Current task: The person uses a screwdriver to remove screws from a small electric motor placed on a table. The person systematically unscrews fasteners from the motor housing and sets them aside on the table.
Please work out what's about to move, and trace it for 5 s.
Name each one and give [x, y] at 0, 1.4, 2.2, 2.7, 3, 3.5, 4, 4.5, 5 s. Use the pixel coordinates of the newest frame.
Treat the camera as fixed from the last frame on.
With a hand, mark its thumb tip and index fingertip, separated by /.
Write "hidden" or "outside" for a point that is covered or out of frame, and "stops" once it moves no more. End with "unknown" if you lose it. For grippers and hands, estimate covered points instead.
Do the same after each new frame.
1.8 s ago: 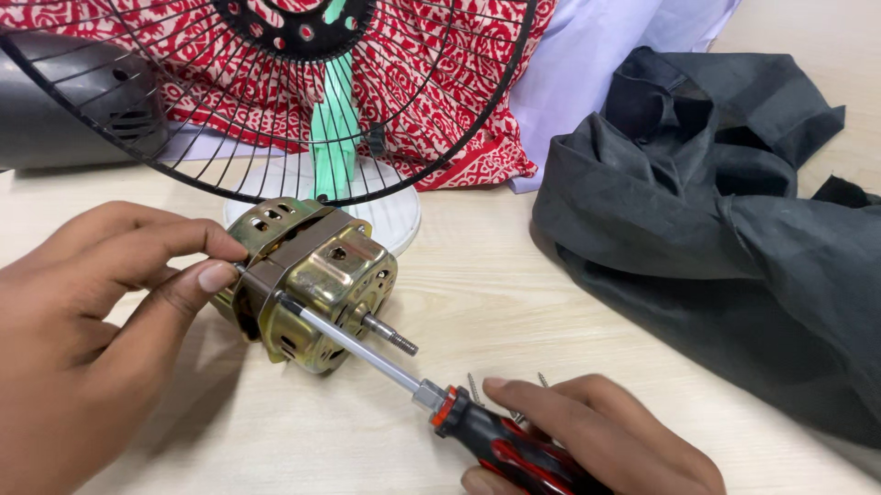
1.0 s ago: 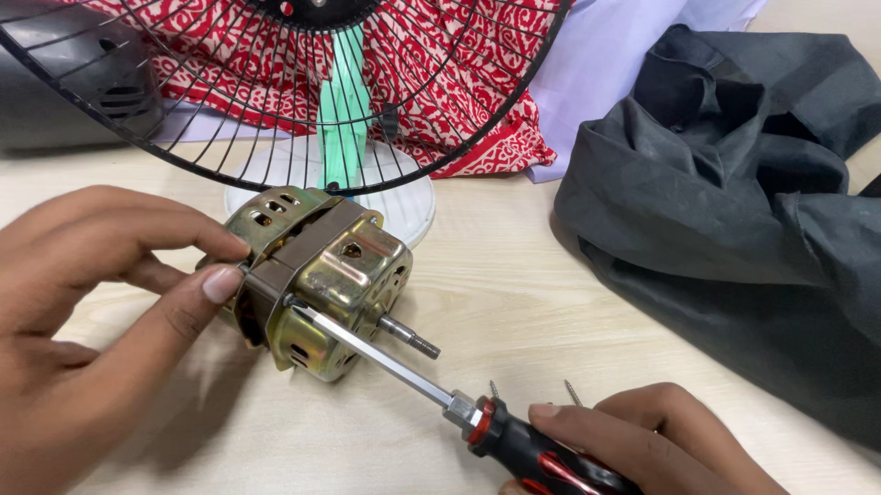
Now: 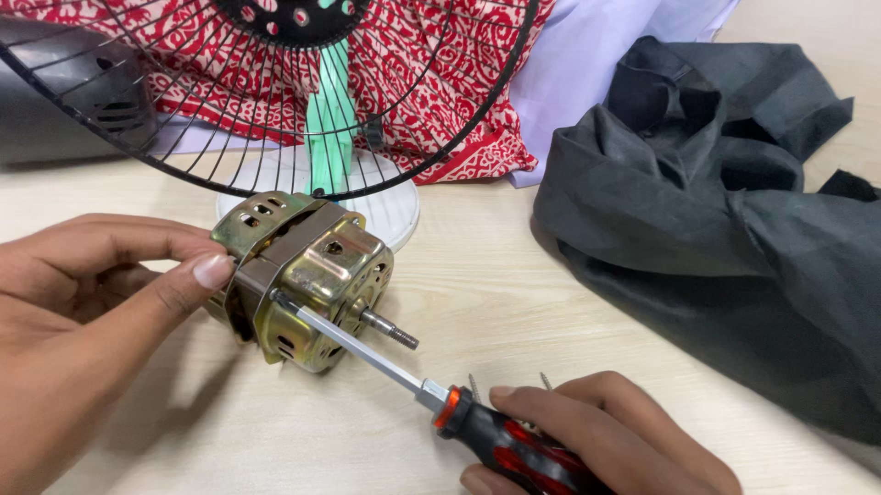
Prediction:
screwdriver with red and black handle: [450, 408] [471, 387] [458, 380] [452, 378] [452, 380] [446, 380] [444, 386] [451, 381] [446, 376]
small brass-colored electric motor: [300, 279] [310, 278] [305, 268] [309, 260] [304, 266] [308, 266] [305, 274] [315, 266] [309, 264]
left hand: [210, 272]/[212, 255] [290, 322]/[253, 276] [279, 309]/[246, 273] [276, 300]/[247, 261] [233, 251]/[245, 247] [232, 254]/[242, 247] [222, 254]/[235, 261] [225, 252]/[235, 252] [224, 246]/[238, 251]
right hand: [490, 475]/[515, 408] [509, 433]/[513, 370] [526, 455]/[505, 372] [510, 449]/[501, 374] [503, 429]/[498, 368] [494, 433]/[493, 373] [496, 450]/[487, 386] [510, 433]/[505, 378] [490, 448]/[486, 367]

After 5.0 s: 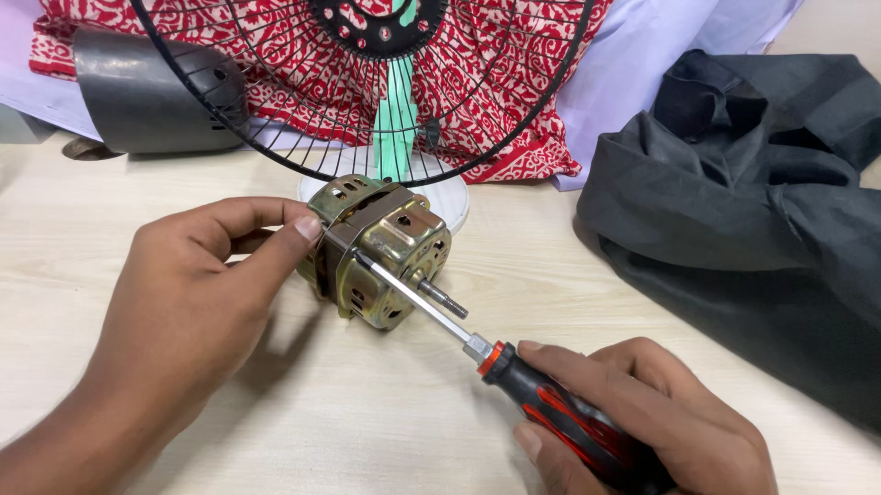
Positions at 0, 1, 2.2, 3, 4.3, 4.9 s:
left hand: [307, 228]/[315, 236] [309, 229]/[324, 237] [320, 230]/[326, 211] [307, 223]/[316, 227] [313, 233]/[316, 225] [319, 231]/[328, 221]
right hand: [535, 430]/[533, 354] [550, 418]/[546, 365] [542, 440]/[543, 352] [553, 431]/[549, 352] [572, 445]/[553, 363] [556, 435]/[547, 369]

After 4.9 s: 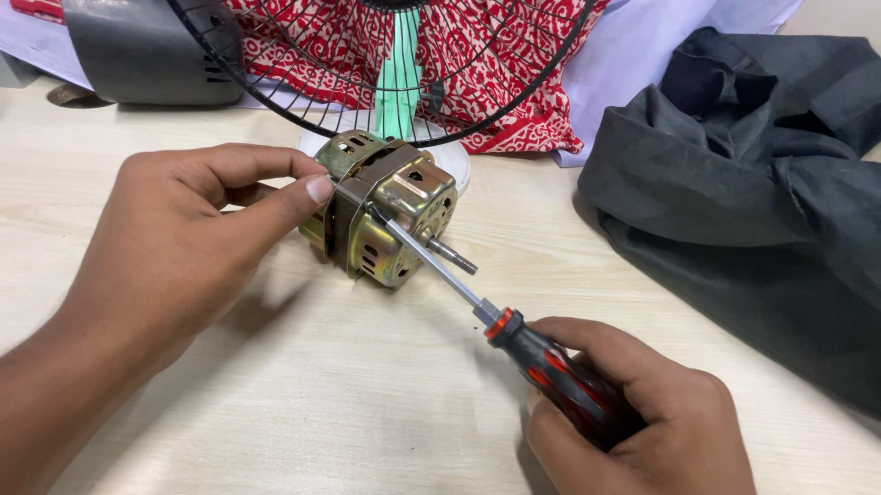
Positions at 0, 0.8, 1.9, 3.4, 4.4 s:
right hand: [548, 405]/[542, 341] [549, 399]/[547, 313] [546, 386]/[542, 324] [568, 404]/[554, 301] [536, 382]/[539, 312]

